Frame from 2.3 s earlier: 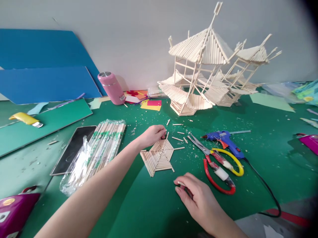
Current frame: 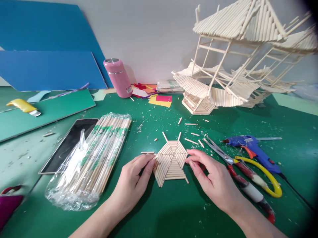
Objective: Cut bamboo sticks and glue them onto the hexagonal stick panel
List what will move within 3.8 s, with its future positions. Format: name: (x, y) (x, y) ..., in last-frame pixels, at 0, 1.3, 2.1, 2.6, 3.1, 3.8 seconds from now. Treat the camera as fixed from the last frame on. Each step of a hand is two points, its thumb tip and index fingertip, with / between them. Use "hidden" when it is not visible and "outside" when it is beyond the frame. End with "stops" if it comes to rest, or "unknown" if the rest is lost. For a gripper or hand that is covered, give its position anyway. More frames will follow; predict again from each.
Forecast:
short bamboo stick piece: (155, 156) (156, 157) (167, 171) (174, 175) (174, 179) (172, 186)
left hand: (154, 162)/(159, 162) (154, 161)/(159, 161) (162, 178)/(168, 175) (165, 180)/(169, 177) (167, 183)/(172, 181) (163, 176)/(167, 176)
right hand: (194, 164)/(187, 153) (192, 166)/(187, 153) (189, 179)/(182, 169) (188, 176)/(183, 175) (183, 181)/(178, 179) (183, 186)/(180, 190)

